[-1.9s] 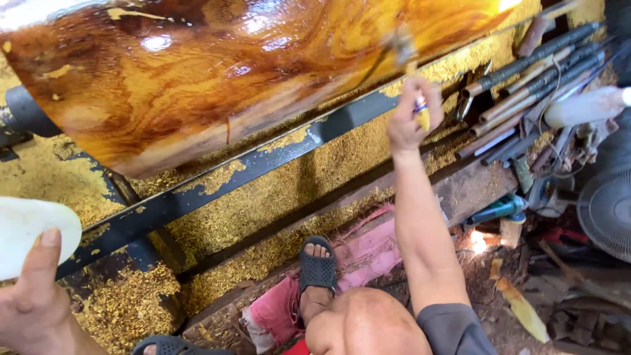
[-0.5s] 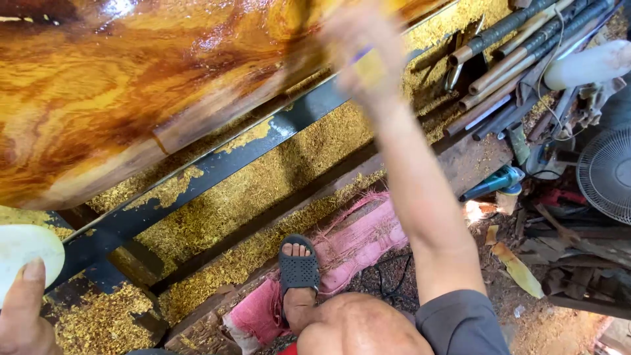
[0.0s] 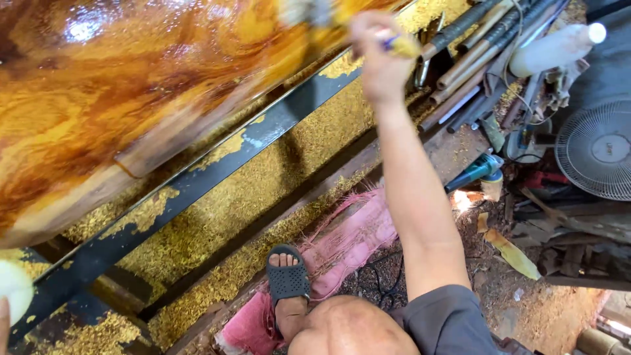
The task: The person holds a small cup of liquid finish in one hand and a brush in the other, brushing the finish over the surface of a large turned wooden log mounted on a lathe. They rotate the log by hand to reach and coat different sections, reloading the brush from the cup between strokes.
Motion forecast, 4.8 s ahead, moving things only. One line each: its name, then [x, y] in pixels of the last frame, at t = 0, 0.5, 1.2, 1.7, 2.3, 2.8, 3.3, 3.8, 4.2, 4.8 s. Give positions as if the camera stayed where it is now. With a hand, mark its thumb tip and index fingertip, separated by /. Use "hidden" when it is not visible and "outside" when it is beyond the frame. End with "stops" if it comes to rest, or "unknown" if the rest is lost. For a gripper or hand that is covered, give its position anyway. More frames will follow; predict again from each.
yellow-handled paintbrush: [345, 22] [272, 155] [361, 140] [346, 9] [313, 105] [319, 83] [424, 6] outside [228, 102] [262, 119]
white translucent plastic cup: [28, 291] [54, 273] [302, 140] [193, 96] [105, 205] [110, 220] [100, 244] [65, 271] [46, 290] outside
right hand: [357, 30]/[357, 30] [271, 173]/[272, 164] [351, 144]/[353, 137] [353, 3]/outside [317, 128]/[311, 125] [316, 102]/[311, 101] outside outside [226, 133]/[220, 129] [261, 128]/[262, 126]

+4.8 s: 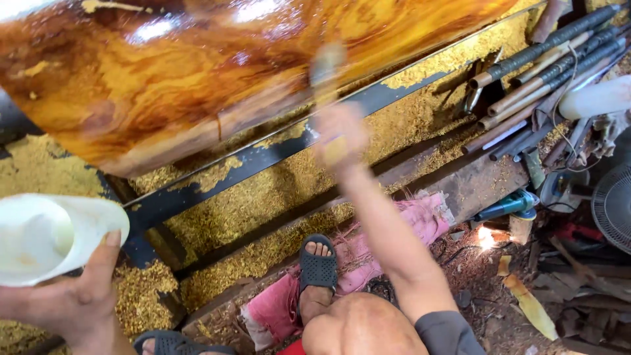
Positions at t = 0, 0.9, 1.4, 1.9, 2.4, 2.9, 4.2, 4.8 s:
yellow-handled paintbrush: [329, 104] [113, 165] [293, 38] [78, 118] [131, 243] [129, 225] [208, 167] [136, 206]
white translucent plastic cup: [54, 237] outside outside outside outside [113, 214] outside outside
left hand: [112, 236]/[6, 249] [24, 246]/outside outside outside outside [140, 220]/[75, 196] [21, 239]/outside outside
right hand: [326, 111]/[327, 110] [117, 196]/[99, 188] [284, 29]/[283, 28] [85, 120]/[72, 125] [149, 261]/[130, 256] [121, 234]/[115, 225] [214, 192]/[201, 188] [166, 221]/[132, 228]

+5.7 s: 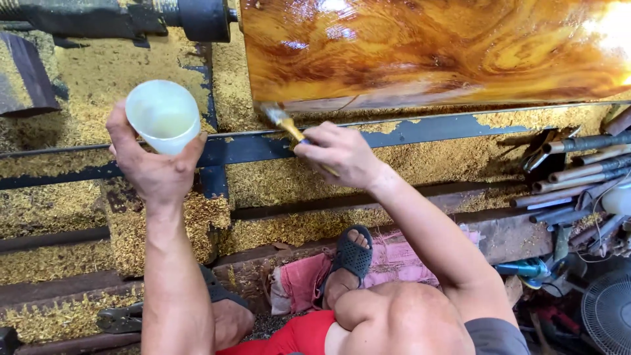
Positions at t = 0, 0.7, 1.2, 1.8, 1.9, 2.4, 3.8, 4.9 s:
yellow-handled paintbrush: [296, 134] [313, 152] [466, 146] [430, 130] [481, 136] [453, 123] [421, 183] [317, 159]
white translucent plastic cup: [164, 116] [165, 119] [167, 116] [166, 127] [173, 127] [285, 126] [383, 162] [235, 128]
left hand: [199, 136]/[137, 107] [201, 132]/[145, 108] [200, 146]/[144, 111] [177, 142]/[170, 133] [184, 142]/[177, 131] [299, 147]/[278, 116] [381, 175]/[391, 144] [241, 149]/[216, 129]
right hand: [312, 158]/[298, 150] [327, 177]/[318, 171] [450, 160]/[451, 153] [425, 148]/[422, 146] [473, 151]/[474, 146] [455, 144]/[453, 133] [412, 187]/[418, 178] [326, 181]/[319, 176]

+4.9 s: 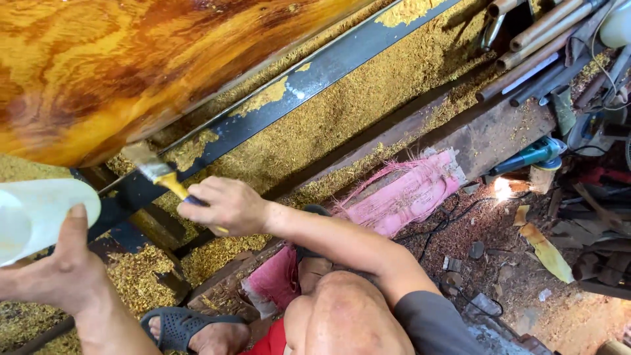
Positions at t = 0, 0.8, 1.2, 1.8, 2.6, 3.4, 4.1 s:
yellow-handled paintbrush: [175, 187] [173, 191] [225, 140] [286, 90] [253, 138] [236, 145] [219, 161]
white translucent plastic cup: [39, 215] [16, 235] outside outside [9, 237] [58, 209] [47, 220]
left hand: [76, 225]/outside [64, 233]/outside [55, 248]/outside [47, 249]/outside [64, 228]/outside [87, 218]/[48, 209] [91, 215]/[16, 217]
right hand: [201, 204]/[189, 204] [188, 210]/[181, 210] [228, 171]/[220, 166] [284, 124]/[276, 120] [262, 161]/[251, 154] [246, 174]/[235, 168] [229, 183]/[220, 184]

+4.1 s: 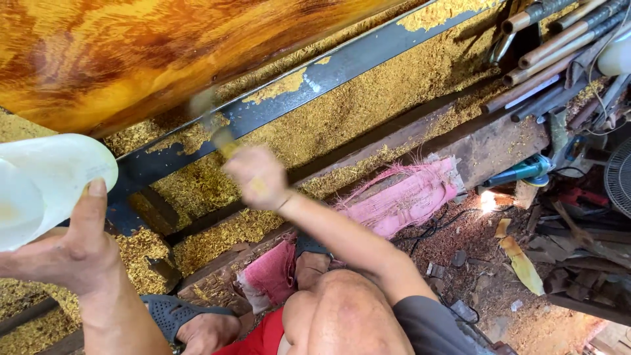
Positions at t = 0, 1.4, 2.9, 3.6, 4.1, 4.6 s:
yellow-handled paintbrush: [228, 146] [163, 115] [547, 85] [401, 162] [360, 141] [432, 64]
white translucent plastic cup: [49, 187] outside [6, 114] [355, 144] [273, 131] [176, 172]
left hand: [96, 187]/[16, 181] [58, 193]/outside [68, 141]/outside [363, 164]/[353, 122] [296, 150]/[260, 116] [213, 180]/[146, 167]
right hand: [236, 169]/[227, 169] [188, 158]/[164, 162] [593, 95]/[613, 91] [392, 176]/[399, 164] [371, 163]/[369, 154] [436, 90]/[432, 80]

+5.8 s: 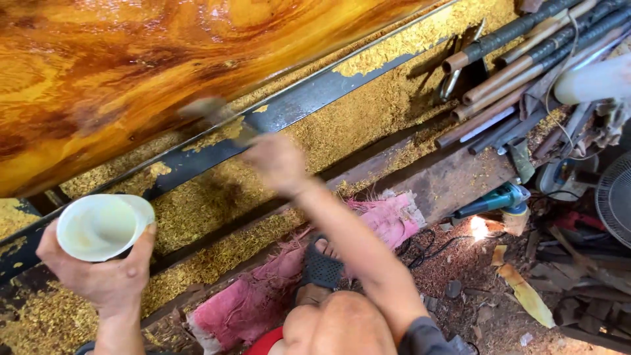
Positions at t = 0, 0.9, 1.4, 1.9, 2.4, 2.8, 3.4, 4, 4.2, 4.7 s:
yellow-handled paintbrush: [242, 133] [428, 48] [426, 78] [340, 124] [457, 72] outside outside [427, 16] [548, 7] [540, 91]
white translucent plastic cup: [104, 227] [199, 192] [239, 186] [270, 186] [238, 150] [278, 154] [370, 123] [429, 90] [422, 88] [470, 91]
left hand: [146, 230]/[68, 228] [228, 197]/[179, 178] [264, 201]/[260, 173] [291, 193]/[239, 166] [251, 168]/[219, 119] [281, 172]/[266, 126] [368, 142]/[366, 98] [438, 109]/[429, 66] [429, 105]/[417, 60] [468, 109]/[475, 46]
right hand: [254, 158]/[246, 156] [436, 57]/[434, 51] [432, 92]/[430, 91] [344, 146]/[343, 147] [465, 86]/[469, 76] outside [395, 20]/[392, 1] [447, 58]/[432, 45] [560, 7]/[562, 1] [533, 101]/[525, 84]

